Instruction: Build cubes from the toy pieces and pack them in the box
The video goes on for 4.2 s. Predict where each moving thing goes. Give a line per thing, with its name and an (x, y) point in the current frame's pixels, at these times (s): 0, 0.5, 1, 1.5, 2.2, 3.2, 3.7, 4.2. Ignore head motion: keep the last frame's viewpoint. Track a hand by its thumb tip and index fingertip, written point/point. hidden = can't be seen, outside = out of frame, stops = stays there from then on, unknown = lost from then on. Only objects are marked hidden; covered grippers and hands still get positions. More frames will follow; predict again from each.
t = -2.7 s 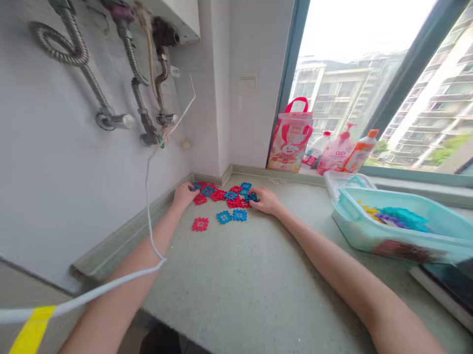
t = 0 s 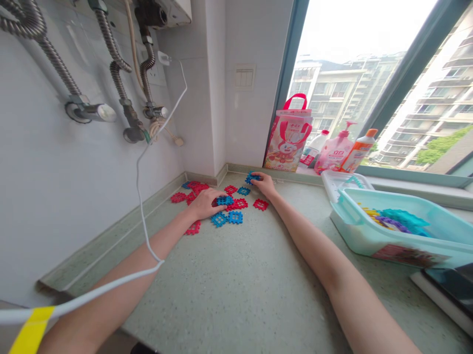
stack of blue toy tiles: (224, 201) (222, 198) (223, 223) (238, 229) (266, 250) (264, 248) (259, 239) (257, 241)
stack of blue toy tiles: (253, 178) (246, 189) (248, 186) (286, 210) (312, 250) (313, 250) (309, 246) (333, 229)
left hand: (226, 207)/(228, 197) (223, 202)/(229, 192) (224, 227)/(231, 214) (244, 243)/(248, 221) (269, 269)/(272, 240) (261, 262)/(268, 240) (259, 243)/(256, 229) (260, 250)/(254, 236)
right hand: (251, 181)/(250, 175) (243, 191)/(242, 187) (246, 193)/(246, 188) (285, 216)/(282, 210) (308, 257)/(304, 250) (305, 255)/(302, 245) (304, 253)/(302, 240) (333, 240)/(331, 227)

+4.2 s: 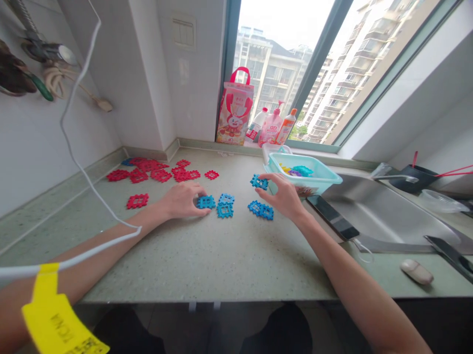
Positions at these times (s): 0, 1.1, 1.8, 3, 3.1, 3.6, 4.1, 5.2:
stack of blue toy tiles: (205, 203) (230, 225) (229, 226) (229, 223) (229, 224) (229, 224) (264, 183) (319, 175)
stack of blue toy tiles: (259, 182) (257, 199) (240, 208) hidden hidden hidden hidden hidden
left hand: (209, 210)/(204, 200) (229, 236)/(235, 220) (223, 208)/(223, 204) (213, 191)/(217, 191) (214, 192)/(218, 192) (215, 195)/(219, 197) (216, 197)/(218, 196) (217, 199)/(217, 197)
right hand: (259, 189)/(258, 181) (258, 205)/(257, 198) (240, 218)/(239, 207) (229, 239)/(220, 209) (231, 239)/(220, 210) (231, 235)/(220, 212) (262, 192)/(261, 169) (327, 164)/(339, 150)

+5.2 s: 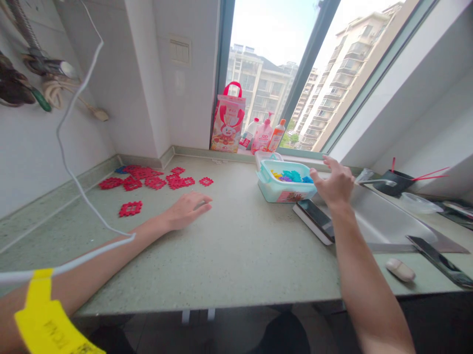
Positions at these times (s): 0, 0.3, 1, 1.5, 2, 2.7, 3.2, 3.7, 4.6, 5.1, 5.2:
blue toy tile: (120, 170) (120, 170) hidden hidden (124, 178) (235, 235) (270, 183) hidden hidden hidden hidden
left hand: (211, 205)/(212, 203) (212, 208)/(213, 206) (134, 172)/(126, 171) (133, 177)/(127, 180) (137, 180)/(130, 177) (212, 217)/(212, 217) (192, 195)/(195, 182) (162, 186)/(160, 176) (167, 182)/(157, 173) (183, 187)/(176, 175) (187, 187)/(180, 176)
right hand: (314, 170)/(324, 157) (253, 201)/(245, 193) (230, 226)/(223, 215) (232, 225)/(224, 215) (233, 224)/(226, 215) (230, 221)/(220, 214) (278, 182)/(271, 178) (277, 184)/(270, 179) (195, 172)/(200, 164) (179, 181)/(179, 171) (182, 187)/(180, 176)

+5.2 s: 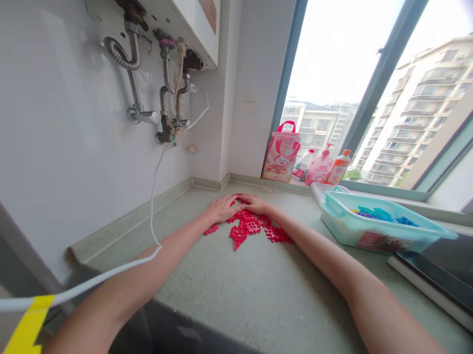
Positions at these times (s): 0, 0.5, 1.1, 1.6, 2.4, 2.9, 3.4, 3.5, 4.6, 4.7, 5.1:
red triangular toy tile: (211, 230) (235, 256) stops
stack of red toy tiles: hidden hidden hidden (250, 215) (255, 212) (272, 201) (273, 208) (276, 203) (278, 194) (279, 197) (284, 203)
left hand: (244, 207)/(237, 197) (284, 214)/(281, 207) (242, 232)/(242, 225) (248, 222)/(245, 215) (258, 217)/(253, 211) (276, 206)/(269, 204) (274, 213)/(267, 210) (277, 207)/(270, 205) (285, 200)/(279, 196) (286, 203)/(280, 197) (291, 212)/(285, 202)
right hand: (238, 207)/(235, 198) (280, 220)/(272, 212) (316, 236)/(302, 230) (323, 248)/(320, 252) (321, 252)/(318, 250) (319, 246)/(320, 250) (320, 247)/(321, 250) (320, 247)/(322, 251) (318, 251)/(325, 252) (318, 251)/(325, 252) (318, 252)/(321, 250)

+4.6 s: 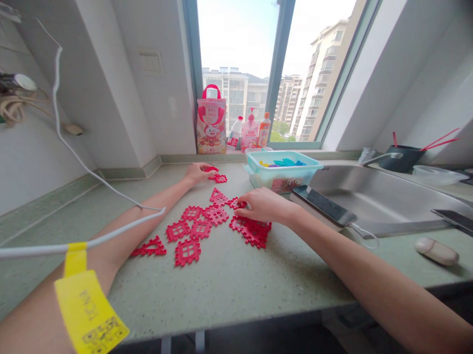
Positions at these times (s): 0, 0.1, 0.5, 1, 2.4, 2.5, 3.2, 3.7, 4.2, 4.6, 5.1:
stack of red toy tiles: (209, 169) (211, 171) (216, 177) (214, 171) (164, 194) (165, 199) (167, 207) (165, 204) (170, 205) (175, 202) (187, 240)
stack of red toy tiles: (236, 204) (237, 204) (238, 204) (237, 204) (237, 205) (237, 206) (240, 204) (234, 199) (251, 227) (250, 227) (250, 222)
left hand: (216, 173)/(212, 170) (218, 175)/(214, 172) (223, 183)/(220, 175) (219, 174)/(214, 173) (169, 200)/(168, 197) (173, 205)/(171, 201) (141, 212)/(142, 203) (161, 214)/(167, 200) (166, 213)/(164, 208) (169, 214)/(169, 205) (180, 256)/(180, 242)
right hand: (236, 211)/(245, 210) (236, 212)/(245, 210) (236, 213)/(243, 209) (237, 213)/(241, 209) (236, 207)/(238, 208) (235, 207)/(240, 208) (236, 208)/(239, 207) (234, 204)/(232, 199) (240, 220)/(247, 214) (243, 235)/(258, 228) (246, 234)/(256, 223)

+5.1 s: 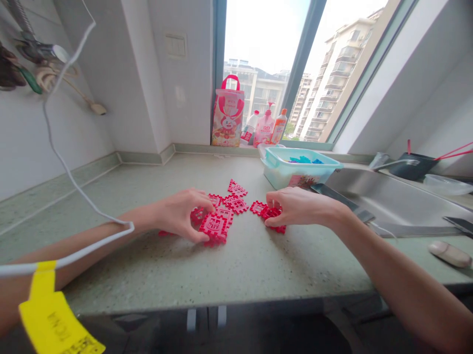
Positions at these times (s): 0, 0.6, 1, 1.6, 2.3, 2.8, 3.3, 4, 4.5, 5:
stack of red toy tiles: (209, 224) (214, 227) (216, 231) (215, 227) (202, 210) (194, 203) (213, 195) stops
stack of red toy tiles: (271, 212) (271, 209) (254, 202) (245, 205) (259, 203) (253, 199) (236, 201) (221, 184) hidden hidden
left hand: (206, 237)/(205, 225) (213, 247)/(208, 227) (214, 248)/(207, 231) (211, 240)/(203, 224) (204, 229)/(198, 209) (192, 216)/(196, 208) (211, 207)/(215, 198) (218, 209)/(216, 201) stops
right hand: (267, 223)/(276, 214) (271, 218)/(274, 209) (256, 210)/(246, 199) (244, 214)/(236, 204) (259, 212)/(259, 202) (255, 209)/(250, 198) (241, 210)/(232, 199) (219, 196)/(218, 184) (242, 189)/(240, 181) (248, 192)/(243, 184)

